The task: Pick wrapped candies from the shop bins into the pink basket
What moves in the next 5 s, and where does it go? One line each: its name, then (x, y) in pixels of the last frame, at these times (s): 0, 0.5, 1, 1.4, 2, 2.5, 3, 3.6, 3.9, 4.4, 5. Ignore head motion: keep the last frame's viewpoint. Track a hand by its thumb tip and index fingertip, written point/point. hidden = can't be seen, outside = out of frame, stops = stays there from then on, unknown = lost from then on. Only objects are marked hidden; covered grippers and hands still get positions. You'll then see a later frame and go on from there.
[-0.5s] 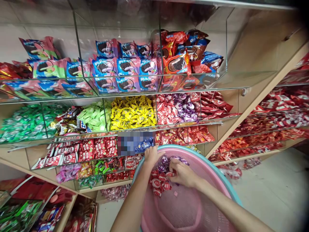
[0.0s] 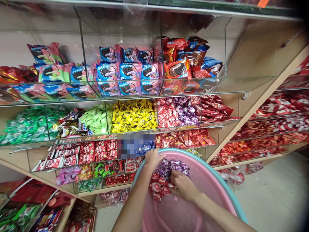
pink basket nested in a teal basin: (187, 197) (184, 188) (184, 184) (184, 183) (185, 184) (185, 188) (188, 199) (187, 194) (186, 191) (187, 189) (187, 193)
red-and-white wrapped candy: hidden hidden hidden hidden (163, 115) (169, 113) (168, 181) hidden hidden hidden hidden
red-and-white wrapped candy: hidden hidden hidden hidden hidden hidden hidden hidden hidden (165, 124) (168, 153)
right hand: (172, 188)/(173, 185) (168, 177)/(169, 173) (161, 118)/(166, 119) (158, 120)/(165, 118) (159, 120)/(164, 119) (168, 112)/(172, 117) (165, 181)/(171, 183) (155, 210)/(157, 198) (158, 164)/(162, 163) (160, 127)/(163, 124) (171, 149)/(175, 159)

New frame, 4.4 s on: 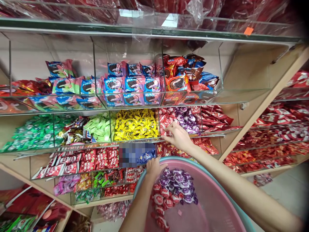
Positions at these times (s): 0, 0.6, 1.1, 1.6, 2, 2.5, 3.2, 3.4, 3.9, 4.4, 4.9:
pink basket nested in a teal basin: (190, 202) (191, 207) (191, 213) (190, 205) (190, 201) (188, 196) (188, 199) (192, 206) (190, 214) (191, 210) (186, 200)
red-and-white wrapped candy: (167, 132) (170, 162) (174, 217) (172, 218) (173, 222) (173, 221) (172, 219) (173, 222) (172, 221) hidden hidden
red-and-white wrapped candy: hidden hidden hidden hidden hidden hidden (177, 123) (182, 130) (172, 199) hidden hidden
right hand: (162, 136)/(165, 132) (173, 158)/(178, 168) (173, 209)/(177, 220) (171, 207)/(179, 226) (173, 136)/(175, 134) (167, 127)/(171, 127) (174, 123)/(179, 128) (179, 129)/(180, 132) (170, 198)/(171, 203) (160, 217)/(157, 210) (160, 221)/(156, 196)

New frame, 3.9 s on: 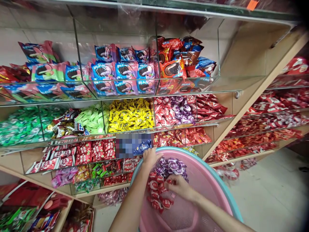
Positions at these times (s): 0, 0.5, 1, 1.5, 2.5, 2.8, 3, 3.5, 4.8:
pink basket nested in a teal basin: (183, 196) (184, 193) (180, 185) (181, 182) (185, 193) (184, 194) (184, 193) (180, 182) (180, 175)
red-and-white wrapped candy: hidden hidden hidden (159, 109) (166, 138) (163, 175) (159, 177) hidden hidden
right hand: (165, 183)/(166, 188) (156, 200)/(153, 194) (155, 204)/(152, 183) (157, 113)/(158, 103) (167, 142)/(167, 136) (163, 180)/(163, 175) (155, 181)/(156, 176) (162, 153)/(162, 152) (152, 100)/(153, 99)

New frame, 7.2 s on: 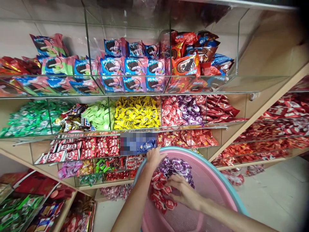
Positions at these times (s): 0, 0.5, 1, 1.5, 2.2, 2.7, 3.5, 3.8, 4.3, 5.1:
pink basket nested in a teal basin: (188, 197) (185, 184) (184, 180) (184, 180) (185, 185) (190, 201) (184, 186) (185, 183) (186, 184) (189, 200)
red-and-white wrapped candy: hidden hidden hidden hidden (166, 107) (173, 168) hidden hidden hidden hidden
red-and-white wrapped candy: hidden hidden hidden hidden hidden hidden hidden hidden (171, 115) (178, 173)
right hand: (169, 195)/(164, 189) (168, 181)/(165, 175) (168, 112)/(164, 106) (165, 114)/(163, 109) (166, 111)/(166, 105) (173, 174)/(171, 167) (169, 146)/(169, 147) (169, 113)/(174, 116) (169, 114)/(173, 117) (179, 173)/(180, 177)

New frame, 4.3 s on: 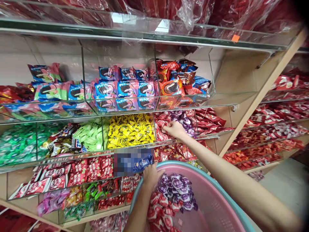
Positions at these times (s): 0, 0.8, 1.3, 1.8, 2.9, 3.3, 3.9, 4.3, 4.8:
pink basket nested in a teal basin: (188, 206) (194, 226) (192, 218) (191, 212) (194, 229) (192, 221) (191, 213) (192, 215) (194, 223)
red-and-white wrapped candy: (165, 129) (178, 193) (176, 217) hidden hidden hidden hidden hidden hidden
red-and-white wrapped candy: hidden hidden hidden hidden (175, 201) (169, 209) hidden hidden hidden
red-and-white wrapped candy: hidden hidden hidden hidden hidden hidden hidden (165, 133) (171, 144)
right hand: (163, 128)/(167, 131) (178, 193)/(180, 197) (178, 225)/(177, 220) (168, 142)/(169, 143) (176, 206)/(174, 201) (173, 219)/(167, 209) (163, 134)/(170, 136) (160, 136)/(169, 133) (168, 146)/(176, 154)

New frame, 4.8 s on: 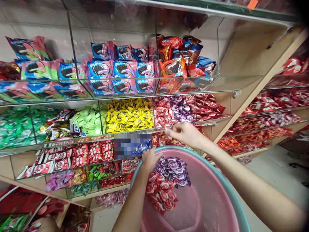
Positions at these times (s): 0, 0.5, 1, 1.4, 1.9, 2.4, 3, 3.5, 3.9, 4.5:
pink basket nested in a teal basin: (186, 195) (185, 196) (184, 190) (184, 185) (185, 187) (185, 188) (186, 198) (186, 199) (184, 190) (182, 179)
red-and-white wrapped candy: (168, 129) (159, 184) hidden hidden hidden hidden hidden hidden hidden hidden
red-and-white wrapped candy: hidden hidden hidden hidden hidden (170, 116) (175, 130) (157, 202) hidden hidden
right hand: (166, 131)/(174, 138) (158, 187)/(164, 185) (165, 138)/(171, 144) (162, 116)/(170, 116) (163, 117)/(170, 115) (165, 117)/(173, 115) (173, 131)/(180, 136) (158, 213)/(161, 206) (149, 210)/(154, 205) (170, 118)/(172, 117)

